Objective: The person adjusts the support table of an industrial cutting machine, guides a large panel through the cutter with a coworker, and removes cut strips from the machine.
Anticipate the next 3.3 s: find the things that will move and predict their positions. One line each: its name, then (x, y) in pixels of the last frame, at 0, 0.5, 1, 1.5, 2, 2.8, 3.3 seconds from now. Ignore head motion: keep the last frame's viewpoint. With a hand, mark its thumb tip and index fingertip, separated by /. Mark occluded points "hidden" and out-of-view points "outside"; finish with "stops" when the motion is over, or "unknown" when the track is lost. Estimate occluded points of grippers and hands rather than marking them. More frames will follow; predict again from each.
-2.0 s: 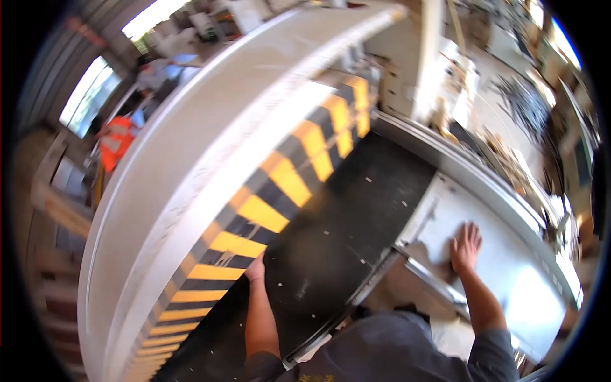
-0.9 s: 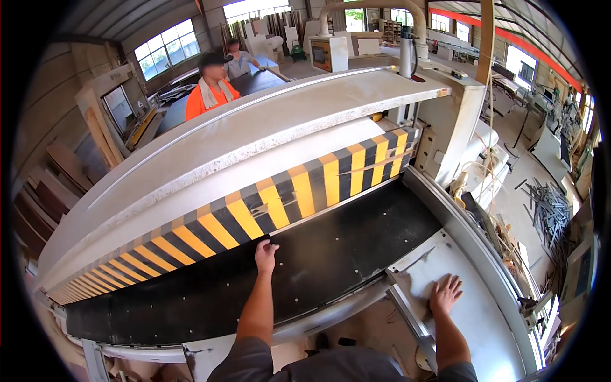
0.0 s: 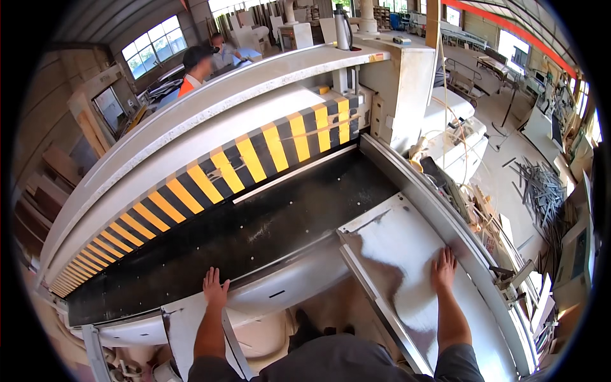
left hand: (229, 281)/(217, 268) (225, 287)/(212, 272) (219, 288)/(206, 272) (212, 283)/(199, 267) unknown

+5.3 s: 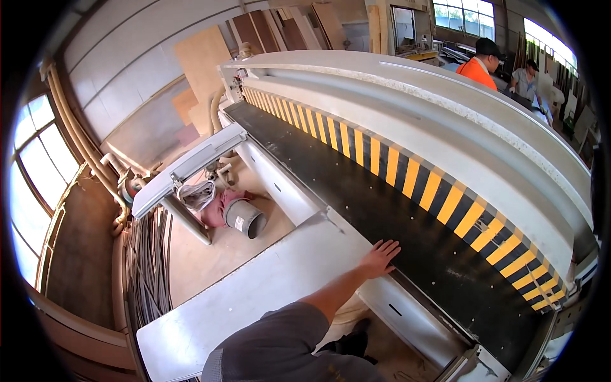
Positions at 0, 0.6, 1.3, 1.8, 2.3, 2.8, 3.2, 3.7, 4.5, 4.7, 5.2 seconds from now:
long narrow black cut strip with pale edge: hidden hidden hidden hidden hidden (511, 288) (508, 289) (481, 303) hidden hidden hidden
left hand: (396, 264)/(402, 243) (398, 264)/(407, 243) (400, 253)/(406, 238) (431, 255)/(437, 245) (455, 279)/(468, 272) (471, 267)/(482, 252) (469, 267)/(480, 247) (430, 291)/(430, 288) (383, 319)/(399, 304) (363, 285)/(371, 270) (352, 280)/(361, 261)

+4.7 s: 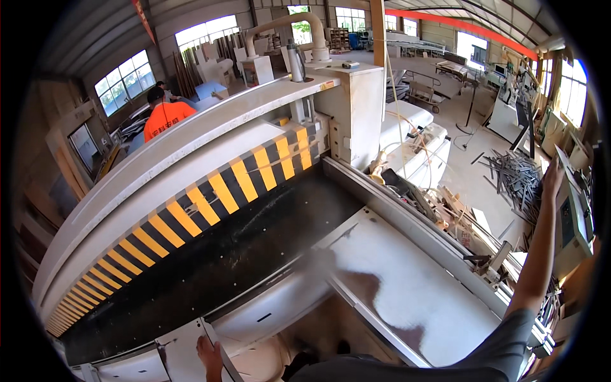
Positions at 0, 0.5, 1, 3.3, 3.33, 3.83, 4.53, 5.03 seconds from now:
right hand: (547, 160)/(549, 163) (415, 309)/(427, 292) (409, 319)/(423, 297) unknown

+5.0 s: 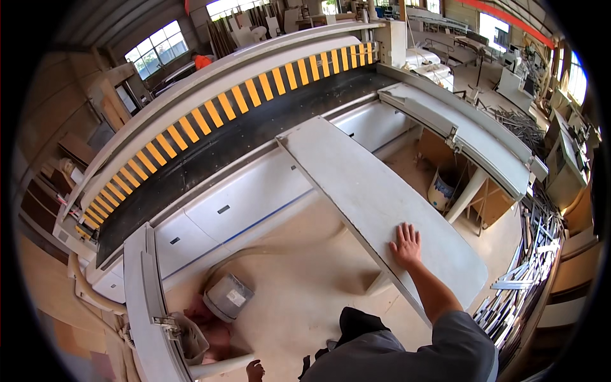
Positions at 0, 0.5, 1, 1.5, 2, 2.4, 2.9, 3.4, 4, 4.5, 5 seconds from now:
left hand: (262, 358)/(262, 353) (269, 328)/(269, 326) (265, 298)/(262, 296) (216, 247)/(204, 242) (216, 218)/(207, 212) (215, 213)/(208, 208) (210, 198)/(203, 200) (207, 195)/(197, 196) stops

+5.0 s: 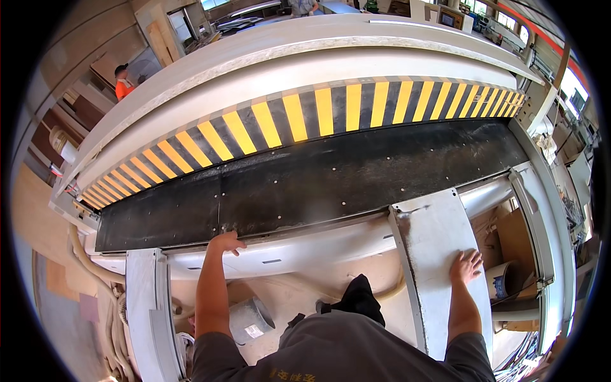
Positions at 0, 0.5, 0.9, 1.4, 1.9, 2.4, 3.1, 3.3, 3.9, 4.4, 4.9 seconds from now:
left hand: (246, 246)/(235, 235) (241, 260)/(232, 230) (238, 260)/(234, 232) (239, 251)/(233, 233) (243, 245)/(234, 229) (247, 246)/(232, 231) (248, 243)/(232, 232) (246, 243)/(231, 232) (241, 244)/(224, 223) (240, 243)/(229, 237) (242, 244)/(228, 230)

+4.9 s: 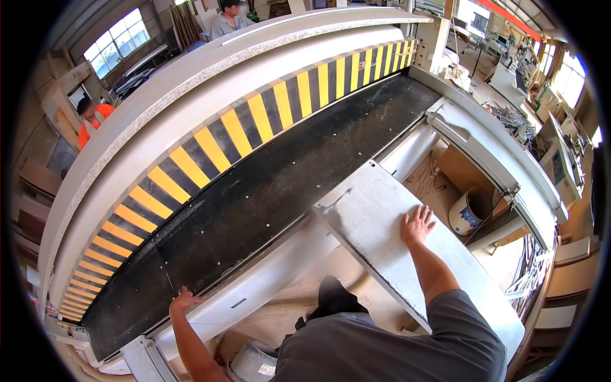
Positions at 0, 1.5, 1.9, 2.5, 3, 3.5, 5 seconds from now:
left hand: (203, 300)/(187, 293) (207, 300)/(193, 292) (205, 299)/(191, 291) (194, 299)/(190, 295) (191, 296)/(184, 296) (189, 299)/(188, 298) (203, 299)/(185, 287)

